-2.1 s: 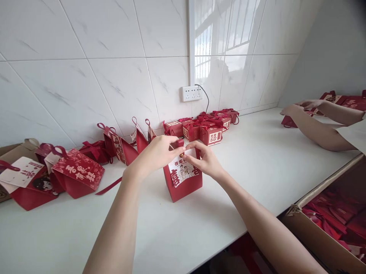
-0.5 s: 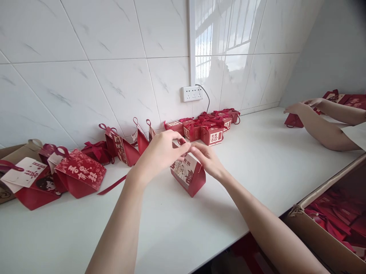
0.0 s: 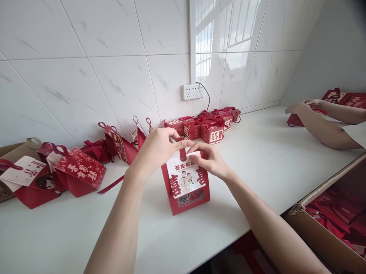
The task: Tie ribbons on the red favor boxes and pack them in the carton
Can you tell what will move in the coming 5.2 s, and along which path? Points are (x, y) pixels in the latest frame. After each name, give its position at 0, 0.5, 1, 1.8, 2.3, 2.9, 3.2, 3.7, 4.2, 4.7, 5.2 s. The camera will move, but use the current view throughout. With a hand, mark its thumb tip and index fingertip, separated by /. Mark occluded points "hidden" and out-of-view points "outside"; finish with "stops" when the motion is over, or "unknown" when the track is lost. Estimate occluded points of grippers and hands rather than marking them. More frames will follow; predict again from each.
red favor box with wedding couple card: (187, 181) (191, 177) (189, 176) (190, 180) (190, 181) (188, 176) (178, 168) (183, 183) (186, 186) (184, 181) (182, 169)
left hand: (193, 141)/(179, 148) (186, 132)/(180, 139) (188, 147)/(182, 156) (185, 160)/(179, 165) (185, 162)/(182, 167) (187, 143)/(179, 152) (176, 135)/(170, 143) (178, 139)/(174, 140) (181, 143)/(177, 145) (181, 146)/(175, 154) (183, 139)/(177, 140)
right hand: (189, 156)/(190, 159) (192, 154)/(192, 155) (188, 152)/(188, 157) (189, 156)/(188, 160) (191, 158)/(187, 160) (188, 153)/(190, 150) (183, 161)/(186, 148) (183, 158)/(188, 159) (186, 158)/(190, 158) (185, 153)/(188, 149) (186, 157)/(182, 149)

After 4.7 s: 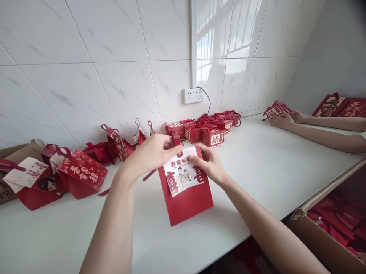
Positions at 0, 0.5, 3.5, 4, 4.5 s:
red favor box with wedding couple card: (186, 183) (184, 172) (187, 187) (171, 176) (180, 191)
left hand: (183, 148)/(177, 156) (184, 142)/(178, 143) (187, 137)/(178, 141) (175, 130)/(171, 134) (173, 133)/(169, 140)
right hand: (187, 156)/(190, 151) (187, 160)/(183, 151) (192, 146)/(191, 152) (183, 170)/(179, 160) (193, 173)/(185, 166)

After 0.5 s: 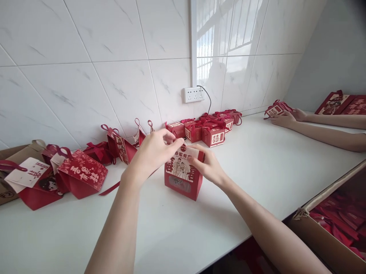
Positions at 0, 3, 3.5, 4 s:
red favor box with wedding couple card: (184, 172) (187, 188) (170, 177) (180, 192)
left hand: (184, 142)/(178, 143) (186, 137)/(178, 141) (175, 130)/(170, 134) (172, 133)/(169, 140)
right hand: (188, 160)/(183, 151) (192, 145)/(191, 152) (183, 170)/(179, 160) (193, 174)/(185, 166)

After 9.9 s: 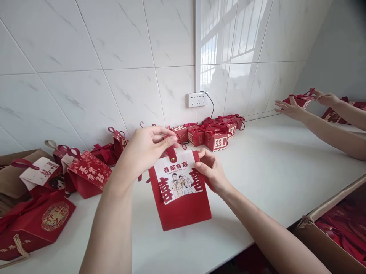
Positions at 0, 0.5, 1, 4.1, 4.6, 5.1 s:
red favor box with wedding couple card: (181, 190) (226, 221) (239, 213) hidden hidden hidden
left hand: (182, 137)/(176, 138) (208, 161)/(203, 153) (213, 150)/(206, 148) unknown
right hand: (194, 162)/(197, 162) (215, 181)/(182, 190) (218, 158)/(188, 197) unknown

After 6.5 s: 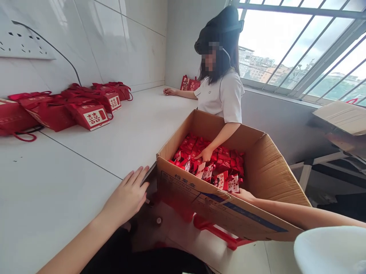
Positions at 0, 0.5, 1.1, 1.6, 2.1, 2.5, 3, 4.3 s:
left hand: (143, 190)/(148, 186) (131, 190)/(141, 181) unknown

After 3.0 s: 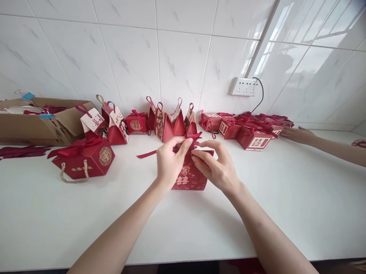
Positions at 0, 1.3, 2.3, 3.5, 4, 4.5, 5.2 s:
left hand: (190, 139)/(191, 145) (192, 141)/(189, 144) (186, 152)/(188, 145) (189, 152)/(189, 152) (191, 153)/(189, 153) stops
right hand: (196, 156)/(192, 154) (197, 152)/(195, 155) (197, 151)/(196, 155) (198, 151)/(194, 156) (197, 152)/(197, 158) stops

